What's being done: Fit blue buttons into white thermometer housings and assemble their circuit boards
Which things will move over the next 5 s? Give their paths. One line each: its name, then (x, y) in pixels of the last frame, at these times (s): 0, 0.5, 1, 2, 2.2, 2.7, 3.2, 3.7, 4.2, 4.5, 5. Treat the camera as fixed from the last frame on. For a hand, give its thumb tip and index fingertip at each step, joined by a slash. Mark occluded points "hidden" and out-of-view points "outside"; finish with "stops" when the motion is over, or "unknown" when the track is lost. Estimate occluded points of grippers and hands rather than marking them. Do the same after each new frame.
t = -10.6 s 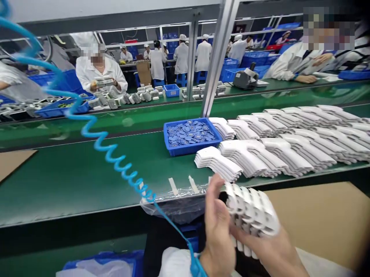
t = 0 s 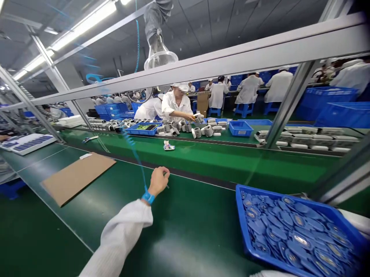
thermometer half with circuit board: (169, 145) (171, 151) (174, 158) outside outside outside outside outside outside outside hidden

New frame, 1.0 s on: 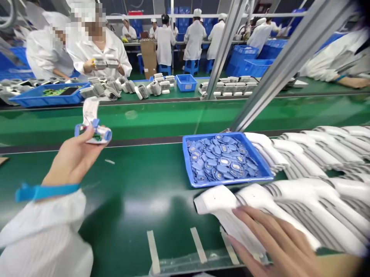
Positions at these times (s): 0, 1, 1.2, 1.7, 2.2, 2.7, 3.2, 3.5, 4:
thermometer half with circuit board: (92, 125) outside outside outside outside outside outside outside hidden
white housing cover shell: (227, 208) (227, 208) (227, 208) (222, 206) (221, 268) outside outside outside hidden
left hand: (99, 126)/(101, 121) outside (170, 252)/(162, 252) (150, 251)/(157, 243) (151, 254)/(165, 243) outside/(173, 265) outside outside/(171, 261) outside/(163, 266)
right hand: (237, 238)/(236, 215) outside (204, 270)/(202, 271) (230, 225)/(239, 207) outside/(221, 258) outside/(181, 254) (136, 238)/(154, 275) (139, 246)/outside (129, 253)/outside

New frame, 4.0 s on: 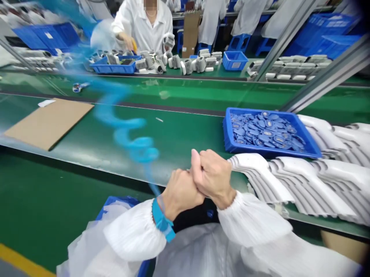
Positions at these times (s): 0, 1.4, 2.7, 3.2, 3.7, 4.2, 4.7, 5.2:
thermometer half with circuit board: hidden (193, 162) (201, 184) (206, 189) (199, 177) (210, 185) (219, 177) (221, 176)
white housing cover shell: hidden (193, 161) (203, 184) (208, 189) (201, 177) (212, 186) (223, 179) (224, 178)
blue oval cap: hidden hidden hidden (251, 186) (241, 186) (236, 171) (248, 174) (251, 175)
left hand: (203, 191)/(204, 187) (204, 153)/(198, 157) (219, 173)/(211, 177) (230, 181)/(218, 181) (218, 166)/(207, 170) (233, 177)/(225, 179) (236, 178)/(235, 169) (238, 176)/(238, 171)
right hand: (197, 158)/(202, 179) (240, 127)/(238, 133) (251, 189)/(232, 180) (255, 189)/(248, 181) (248, 189)/(239, 186) (238, 173)/(233, 169) (247, 176)/(242, 162) (246, 174)/(239, 162)

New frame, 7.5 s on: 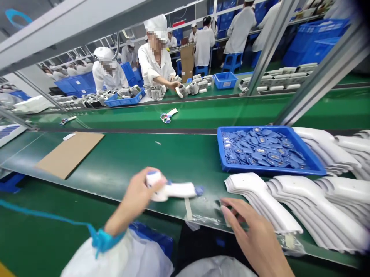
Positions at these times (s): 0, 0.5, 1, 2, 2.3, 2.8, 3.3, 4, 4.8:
thermometer half with circuit board: (172, 189) (262, 122) stops
white housing cover shell: (172, 189) (261, 122) stops
thermometer half with circuit board: (169, 115) (169, 115) (190, 87) (179, 181) (181, 188) (208, 198) (188, 178) (193, 183) (200, 195)
white housing cover shell: (257, 191) (257, 191) (257, 191) (257, 191) (257, 191) (271, 189) (210, 198) (240, 211) (202, 214)
left hand: (167, 179)/(163, 176) (171, 104)/(170, 107) (180, 104)/(180, 107) (181, 180)/(177, 177) (181, 187)/(178, 183) (206, 203)/(204, 194) (190, 185)/(185, 174) (196, 190)/(190, 178) (195, 204)/(197, 189)
right hand: (221, 208)/(218, 200) (204, 181)/(200, 174) (206, 188)/(201, 179) (209, 182)/(209, 186) (232, 196)/(235, 187) (275, 209)/(287, 194) (213, 201)/(209, 195) (196, 186)/(198, 192) (218, 216)/(214, 206)

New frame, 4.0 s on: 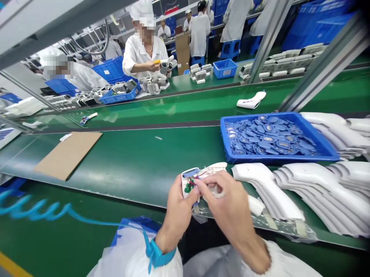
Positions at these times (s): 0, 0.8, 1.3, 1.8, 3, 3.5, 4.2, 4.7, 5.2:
thermometer half with circuit board: (199, 177) (208, 190) (204, 191) (209, 197) (212, 173) (213, 177) (216, 178) (224, 185) (227, 202)
white housing cover shell: (253, 204) (211, 208) (204, 199) (210, 201) (213, 178) (215, 182) (216, 183) (224, 188) (229, 205)
blue oval cap: hidden hidden hidden hidden (226, 168) (230, 174) (234, 179) (230, 193) (226, 205)
left hand: (203, 184)/(196, 172) (204, 199)/(204, 183) (219, 206)/(207, 196) (223, 209)/(218, 199) (219, 182)/(215, 178) (220, 187)/(216, 183) (222, 185)/(221, 173) (230, 193)/(228, 187) (218, 177)/(213, 197)
right hand: (203, 180)/(205, 186) (230, 211)/(224, 199) (209, 189)/(208, 184) (210, 170)/(215, 192) (228, 165)/(219, 161) (231, 176)/(224, 169) (231, 181)/(226, 171) (239, 191)/(229, 180) (232, 213)/(237, 217)

